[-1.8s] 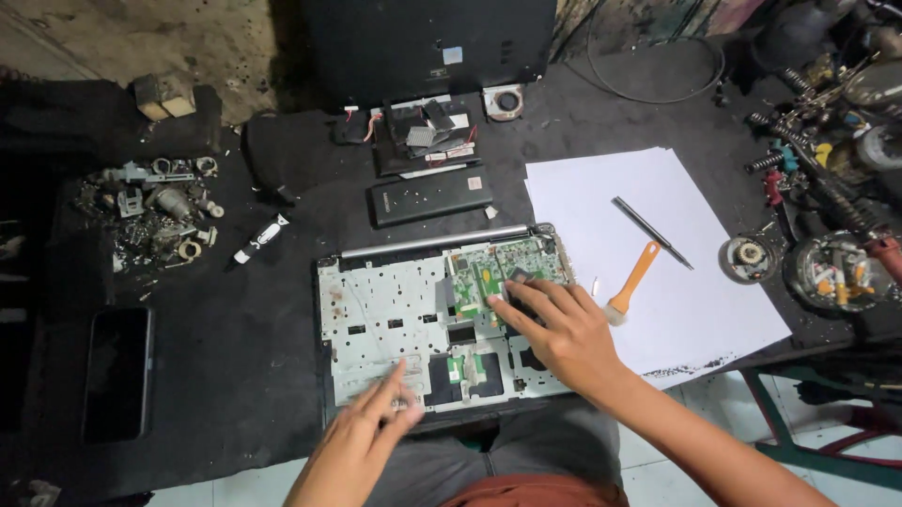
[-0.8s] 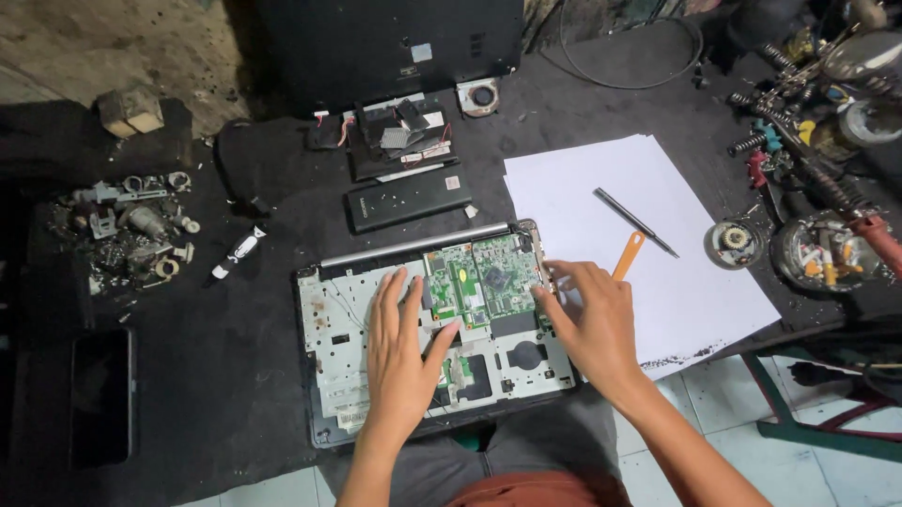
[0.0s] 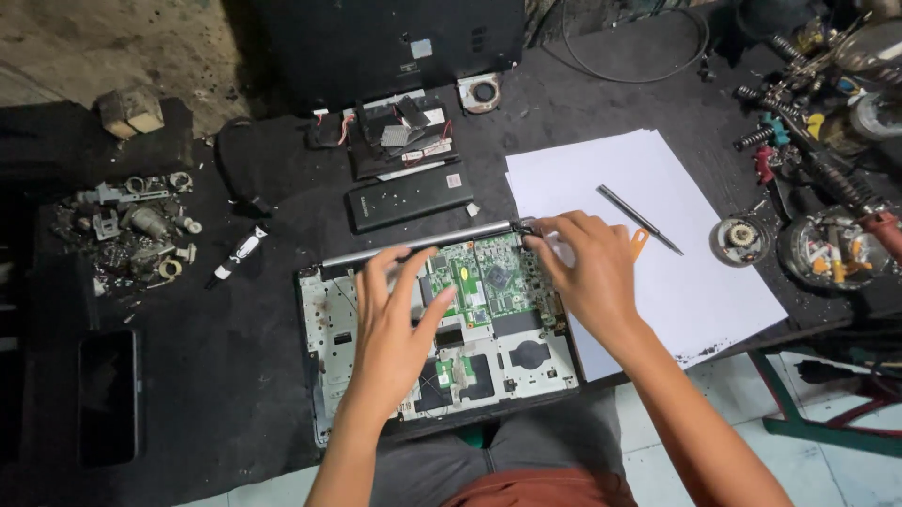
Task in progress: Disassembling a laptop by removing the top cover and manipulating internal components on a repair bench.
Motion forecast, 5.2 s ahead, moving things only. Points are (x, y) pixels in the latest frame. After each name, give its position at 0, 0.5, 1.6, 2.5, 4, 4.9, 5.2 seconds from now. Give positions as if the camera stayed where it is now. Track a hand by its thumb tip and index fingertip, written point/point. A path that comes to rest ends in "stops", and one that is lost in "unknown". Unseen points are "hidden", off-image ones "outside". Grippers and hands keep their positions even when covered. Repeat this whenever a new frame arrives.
left hand: (453, 294)/(432, 254) (496, 235)/(497, 223) (487, 243)/(506, 229) (545, 317)/(550, 261) (472, 339)/(468, 288) (453, 322)/(437, 282) (450, 322)/(438, 283)
right hand: (535, 240)/(536, 229) (525, 239)/(522, 232) (547, 268)/(520, 243) (711, 236)/(694, 216) (553, 308)/(555, 269) (544, 299)/(556, 287) (547, 297)/(557, 285)

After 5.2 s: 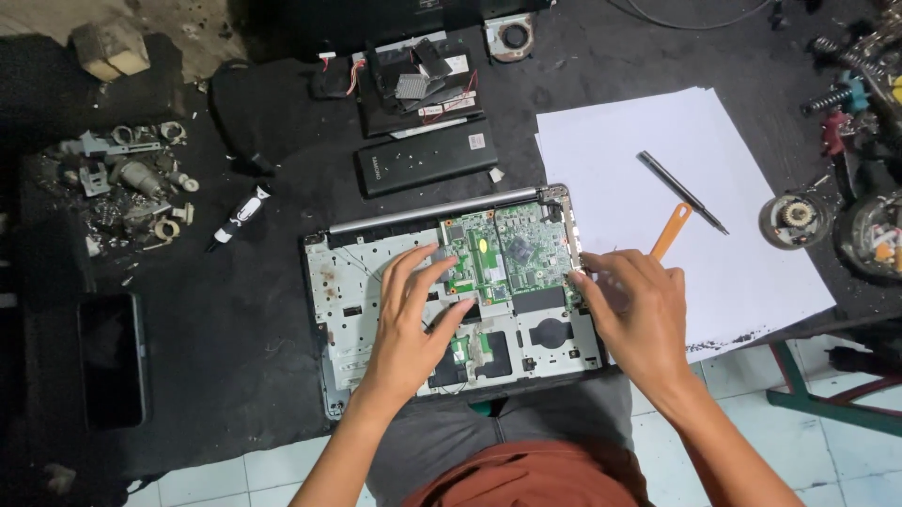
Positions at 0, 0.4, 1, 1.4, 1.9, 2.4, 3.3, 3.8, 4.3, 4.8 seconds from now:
black precision screwdriver: (684, 192) (684, 192) (677, 186) (669, 249) (668, 247) (663, 251) stops
left hand: (468, 301)/(456, 258) (470, 297)/(464, 260) (463, 301)/(462, 259) (439, 283)/(453, 266) (386, 153)/(387, 156) (381, 172)/(376, 169) (431, 150)/(428, 147) (432, 201)/(437, 204) (476, 406)/(463, 386) (432, 334)/(421, 321)
right hand: (575, 277)/(585, 264) (573, 277)/(581, 252) (684, 191)/(691, 186) (680, 249)/(742, 176) (676, 250)/(720, 197) (671, 251)/(715, 198) (667, 254)/(708, 201) (667, 254)/(716, 201) (659, 253)/(705, 195) (660, 256)/(708, 197)

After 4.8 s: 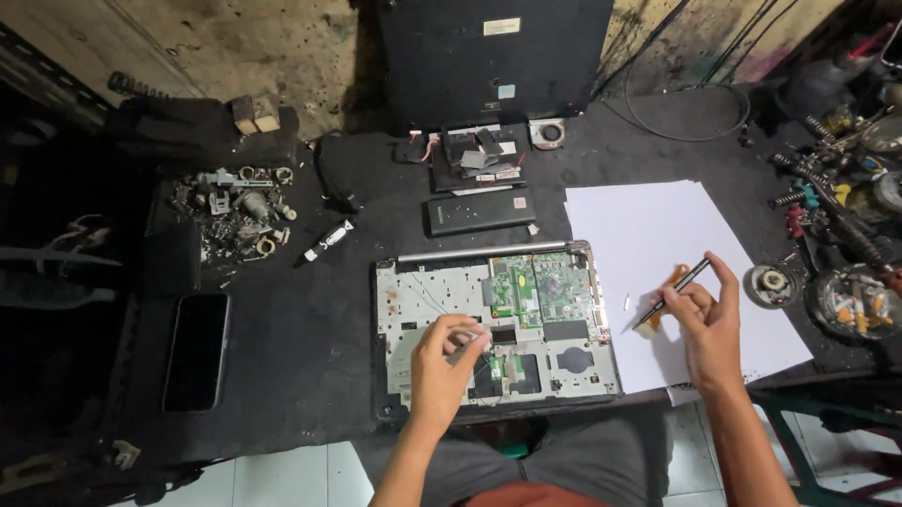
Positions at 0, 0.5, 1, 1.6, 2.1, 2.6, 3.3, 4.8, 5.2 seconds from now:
black precision screwdriver: (671, 293) (673, 294) (671, 296) (672, 293) (672, 292) (684, 276) (649, 226) (600, 226) (602, 224)
left hand: (486, 340)/(477, 329) (480, 331)/(472, 316) (480, 320)/(476, 315) (492, 205)/(497, 188) (501, 211)/(508, 204) (593, 329)/(583, 275) (595, 322)/(590, 275) (591, 318)/(585, 285) (590, 318)/(584, 291)
right hand: (670, 296)/(706, 254) (672, 295)/(710, 255) (671, 295)/(707, 253) (670, 296)/(706, 255) (672, 293)/(710, 255) (682, 277)/(725, 243) (639, 235)/(696, 206) (598, 239)/(627, 209) (592, 235)/(635, 201)

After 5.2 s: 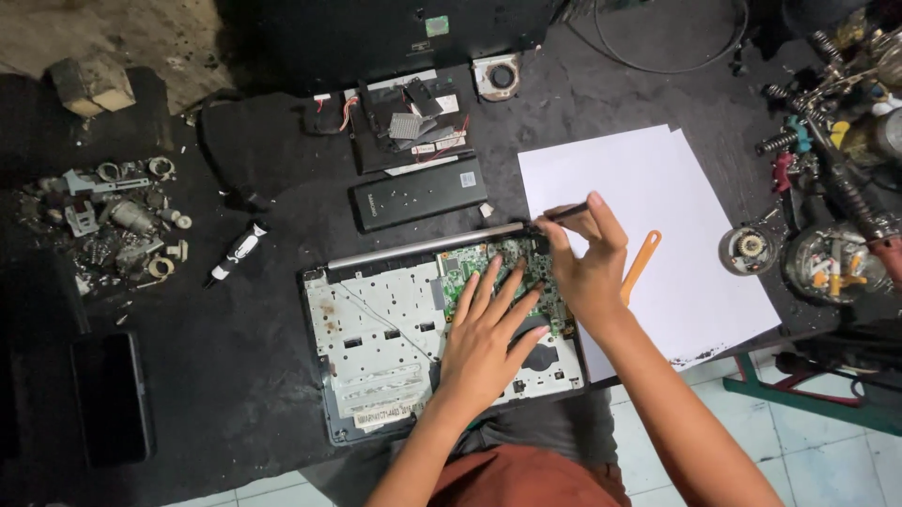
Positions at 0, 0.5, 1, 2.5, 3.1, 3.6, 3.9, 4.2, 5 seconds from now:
black precision screwdriver: (560, 217) (549, 229) (560, 221) (566, 217) (565, 219) (569, 217) (589, 214) (523, 230) (454, 240)
right hand: (548, 224)/(599, 194) (542, 232)/(576, 205) (546, 227)/(593, 191) (554, 227)/(603, 191) (547, 231)/(600, 190) (556, 231)/(613, 194) (566, 222)/(641, 189) (502, 245)/(576, 194) (449, 259)/(468, 214)

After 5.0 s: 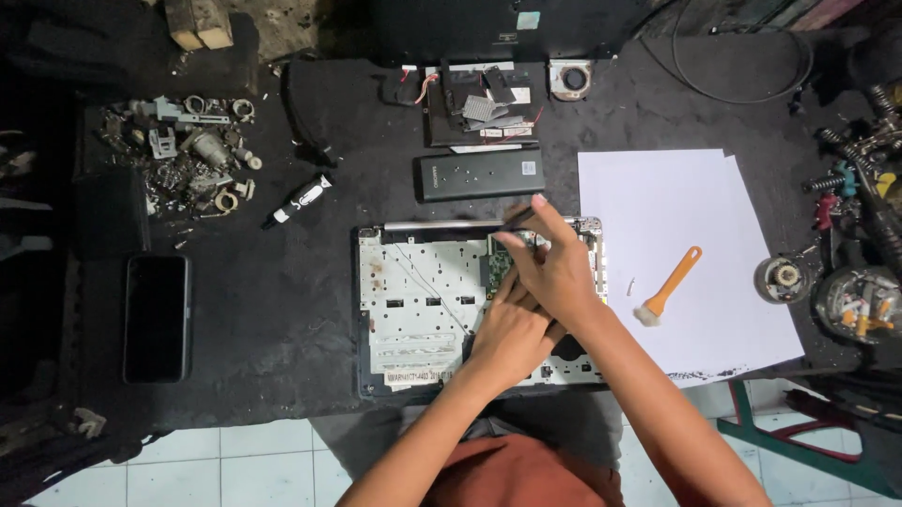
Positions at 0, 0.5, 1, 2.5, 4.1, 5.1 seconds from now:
black precision screwdriver: (517, 220) (515, 218) (508, 225) (507, 223) (686, 272) (681, 285)
left hand: (577, 316)/(571, 284) (574, 317)/(571, 288) (573, 319)/(568, 291) (576, 319)/(571, 291) (589, 321)/(594, 283) unknown
right hand: (506, 238)/(538, 195) (505, 238)/(529, 195) (494, 240)/(508, 203) (495, 242)/(502, 199) (653, 270)/(743, 266) (660, 285)/(735, 279)

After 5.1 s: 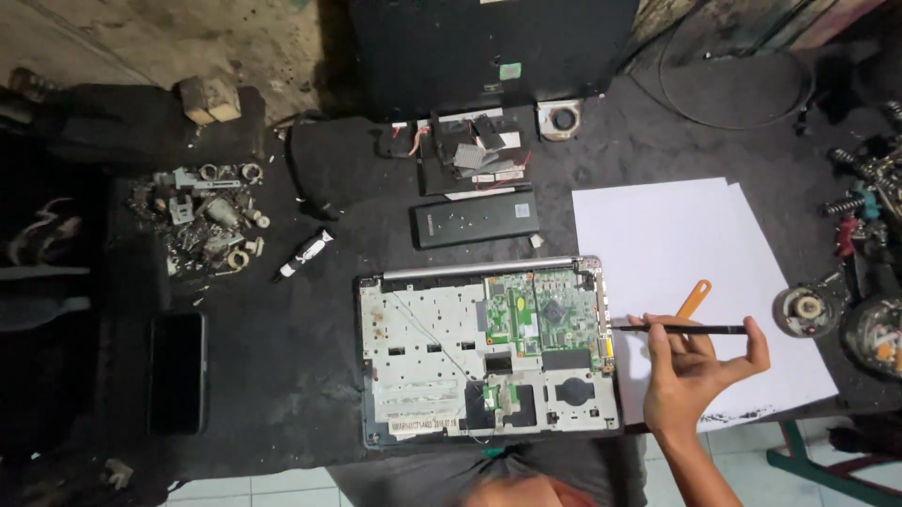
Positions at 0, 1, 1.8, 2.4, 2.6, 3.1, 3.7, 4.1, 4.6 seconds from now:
black precision screwdriver: (681, 330) (681, 329) (703, 349) (716, 476) (682, 476) (667, 422) (662, 428) (689, 367) (651, 262)
right hand: (660, 328)/(736, 323) (657, 326)/(736, 318) (679, 336)/(770, 351) (676, 447)/(750, 485) (634, 461)/(637, 443) (628, 417)/(755, 424) (616, 410)/(755, 446) (647, 355)/(772, 361) (629, 266)/(696, 244)

